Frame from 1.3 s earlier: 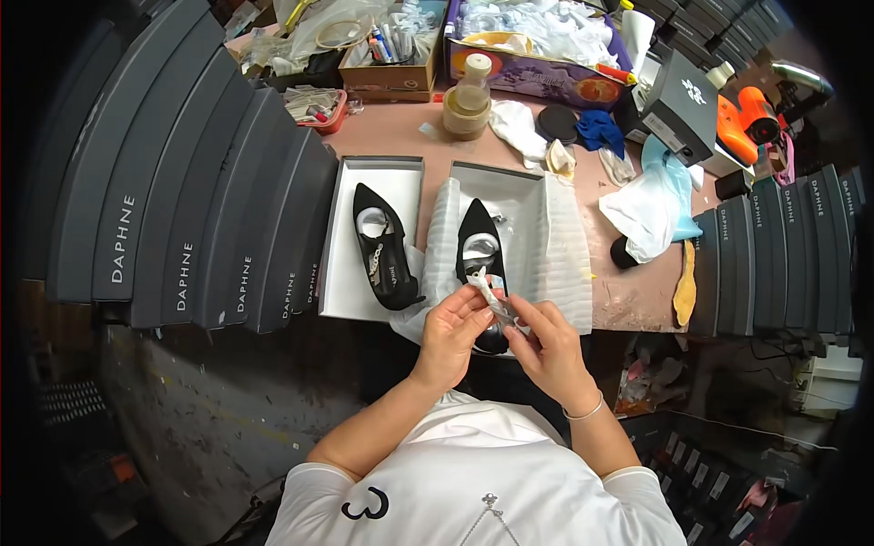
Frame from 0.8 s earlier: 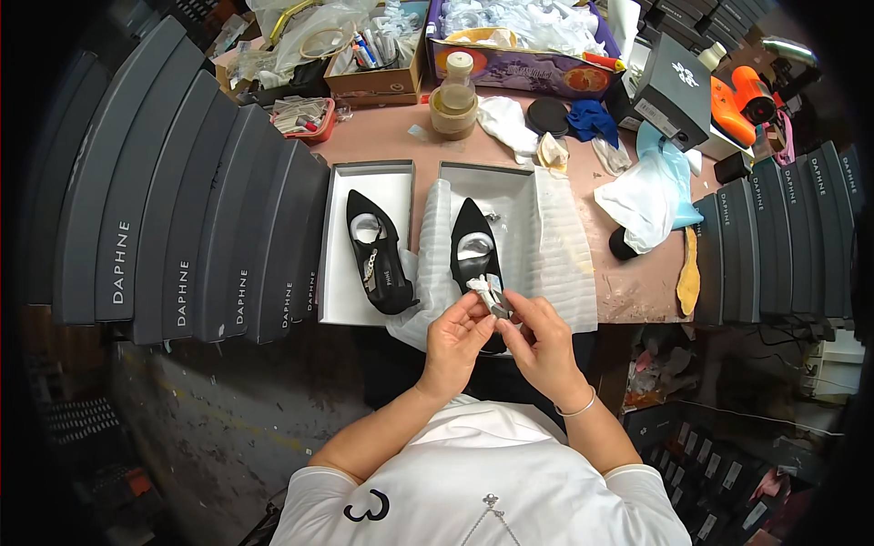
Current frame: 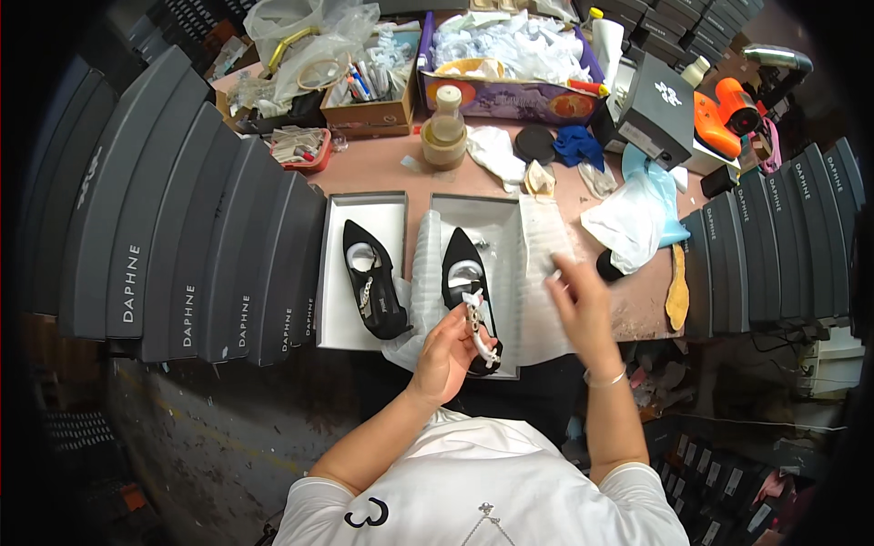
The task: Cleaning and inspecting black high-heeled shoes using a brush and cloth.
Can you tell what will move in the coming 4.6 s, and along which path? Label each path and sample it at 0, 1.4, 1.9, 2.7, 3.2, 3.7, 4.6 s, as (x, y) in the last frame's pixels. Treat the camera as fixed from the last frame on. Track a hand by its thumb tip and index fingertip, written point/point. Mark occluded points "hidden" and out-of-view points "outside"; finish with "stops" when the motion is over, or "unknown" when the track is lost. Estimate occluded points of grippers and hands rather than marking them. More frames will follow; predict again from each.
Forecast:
black high-heeled shoe: (464, 280) (464, 280) (464, 280) (472, 288) (471, 285) (468, 283) (446, 262)
small thread snips: (554, 274) (575, 211) stops
small white tissue strip: (477, 325) (478, 338) (488, 345) hidden hidden hidden hidden
left hand: (468, 320)/(482, 302) (494, 338)/(491, 333) (470, 360)/(481, 356) (499, 367)/(499, 353) (500, 371)/(495, 362) (470, 322)/(455, 304) (448, 313)/(445, 288)
right hand: (545, 286)/(552, 262) (539, 280)/(531, 273) (507, 361)/(505, 309) (522, 360)/(523, 329) (509, 369)/(488, 328) (486, 364)/(482, 339) (452, 344)/(455, 298)

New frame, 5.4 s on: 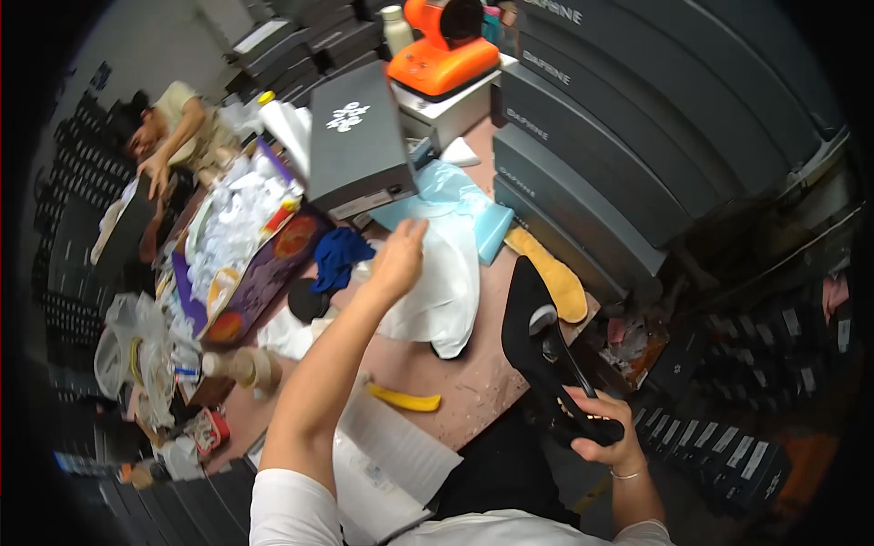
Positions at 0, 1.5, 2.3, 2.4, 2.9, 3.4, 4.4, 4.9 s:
black high-heeled shoe: (549, 358) (386, 463) (351, 507) (366, 530) (375, 489) (389, 483) (346, 480) (259, 494)
white dust bag: (434, 287) (304, 446) (289, 459) (282, 452) (300, 496) (290, 515) (334, 472) (226, 465)
left hand: (417, 252)/(424, 227) (348, 508)/(337, 504) (290, 489)/(292, 484) (287, 484)/(291, 481) (296, 513)/(290, 507) (316, 526)/(301, 512) outside/(328, 534) (315, 509)/(264, 504)
right hand: (571, 446)/(568, 401) (469, 457)/(415, 460) (435, 544)/(408, 530) outside/(426, 544) (401, 459)/(379, 469) (422, 455)/(391, 470) (359, 498)/(342, 477) (308, 505)/(291, 452)

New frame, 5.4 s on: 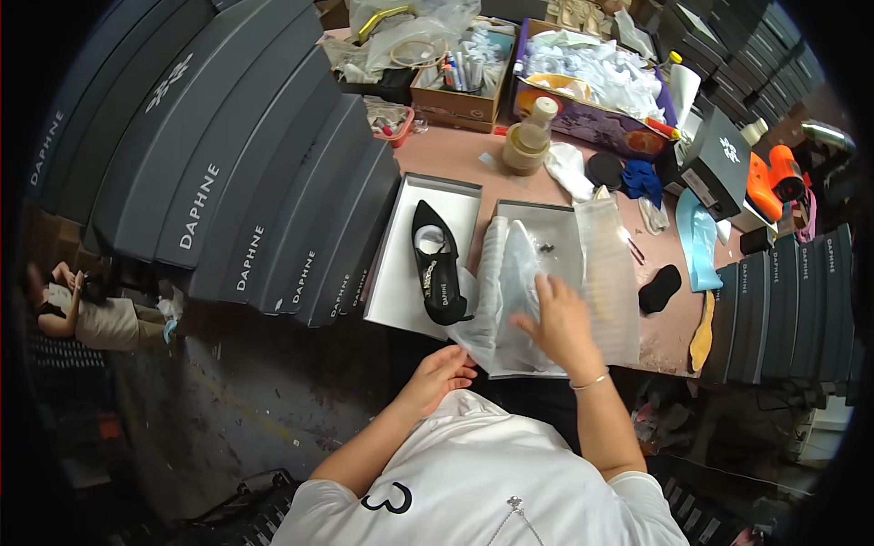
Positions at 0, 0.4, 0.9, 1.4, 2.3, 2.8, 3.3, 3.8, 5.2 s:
black high-heeled shoe: (437, 263) (419, 269) (472, 268) (645, 290) (486, 340) (467, 312) (438, 270) (439, 260) (652, 308)
black oval sponge: (658, 289) (658, 289) (658, 289) (658, 289) (658, 289) (636, 280) (533, 320) (656, 267) (656, 267)
left hand: (457, 355)/(468, 355) (403, 302)/(416, 291) (460, 283)/(493, 271) (492, 355)/(511, 374) (519, 297)/(546, 302) (470, 268)/(501, 281) (471, 248)/(493, 252) (490, 239)/(514, 241) (462, 359)/(456, 384)
right hand: (506, 329)/(529, 282) (423, 352)/(428, 333) (480, 410)/(508, 344) (587, 382)/(607, 357) (573, 387)/(577, 335) (645, 304)/(647, 275) (561, 347)/(549, 326) (548, 338)/(559, 285) (652, 379)/(659, 358)

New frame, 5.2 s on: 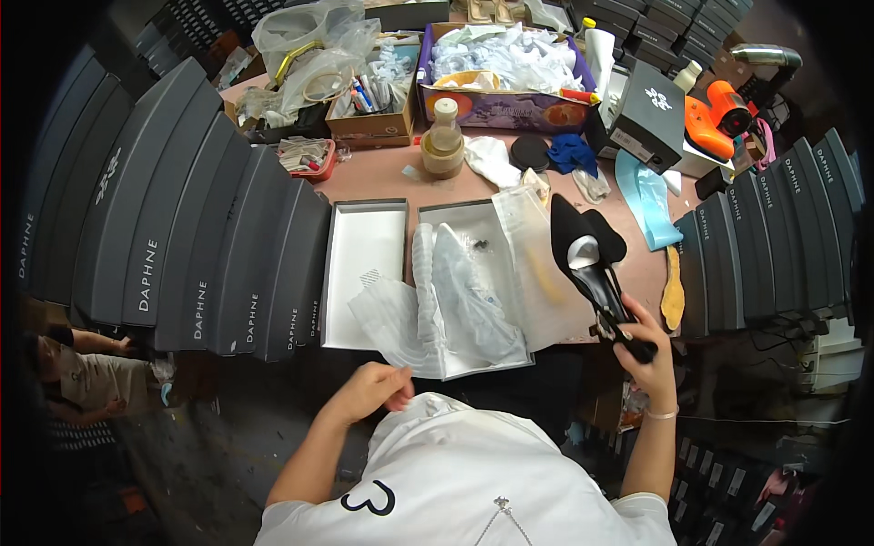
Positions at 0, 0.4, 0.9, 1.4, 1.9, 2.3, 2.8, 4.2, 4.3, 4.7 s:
black high-heeled shoe: (471, 298) (471, 298) (453, 281) hidden hidden hidden hidden hidden hidden hidden
black high-heeled shoe: (595, 277) (576, 275) stops
white dust bag: (471, 298) (471, 298) (452, 281) hidden hidden hidden hidden hidden hidden hidden
white dust bag: hidden hidden hidden hidden hidden (613, 61) (609, 62) (406, 227) (408, 234) (401, 242)
translucent wrapping paper: (538, 270) (484, 277) (435, 282) (509, 275) (511, 274) (523, 270) stops
left hand: (408, 369)/(412, 393) (386, 330)/(392, 338) (352, 334)/(360, 324) (480, 320)/(464, 304) (487, 312)/(489, 282) (489, 320)/(490, 298) (494, 312)/(490, 294) (391, 300)/(389, 274) (392, 294)/(394, 274) (402, 306)/(400, 301)
right hand: (611, 350)/(613, 327) (499, 338)/(512, 289) (468, 329)/(480, 323) (546, 293)/(549, 285) (598, 155)/(597, 144) (612, 77)/(627, 72) (615, 75)/(620, 77) (402, 307)/(399, 291) (397, 319)/(391, 299) (402, 334)/(401, 301)

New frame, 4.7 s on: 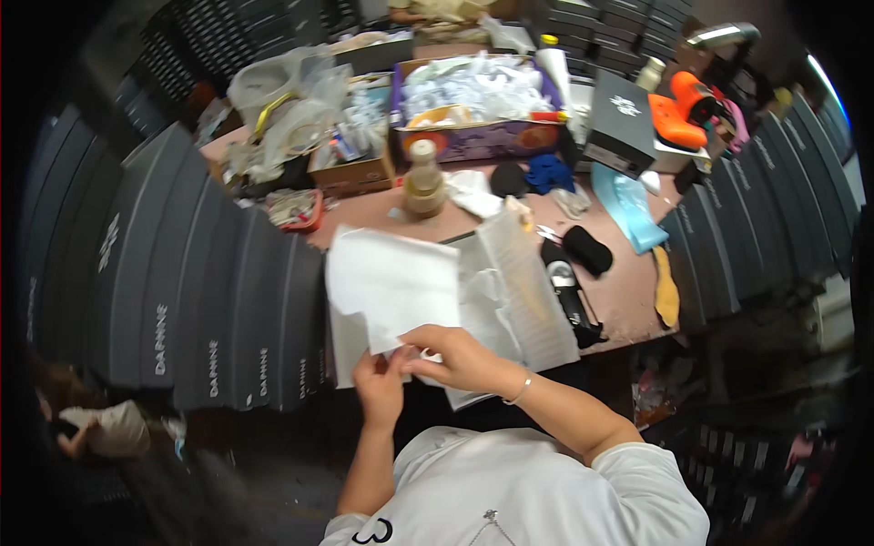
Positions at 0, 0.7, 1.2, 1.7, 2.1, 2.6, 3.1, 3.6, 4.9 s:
black high-heeled shoe: (569, 293) (569, 293) (566, 289) (532, 378) (500, 319) (495, 322) (453, 322) (342, 365) hidden
white dust bag: (396, 287) (445, 335) (417, 314) (415, 306) (390, 292) (424, 312) (444, 290) (348, 359) (458, 315)
grey shoebox lid with white inside: (348, 334) (348, 334) (348, 334) (348, 334) (348, 334) (348, 334) (348, 334) (348, 334) (368, 298)
translucent wrapping paper: (519, 298) (519, 298) (519, 298) (519, 298) (519, 298) (519, 298) (519, 298) (519, 298) (459, 315)
left hand: (405, 347)/(402, 342) (370, 367)/(374, 346) (357, 301)/(351, 290) (385, 283)/(382, 264) (378, 331)/(374, 319) (466, 375)/(479, 348) (488, 419)/(498, 397) (331, 401)/(297, 356) (363, 355)/(349, 334)
right hand: (409, 374)/(403, 343) (396, 366)/(405, 356) (563, 336)/(570, 297) (627, 418)/(576, 394) (578, 303)/(530, 305) (564, 294)/(517, 290) (459, 330)/(451, 294) (492, 386)/(473, 352) (473, 347)/(473, 312)

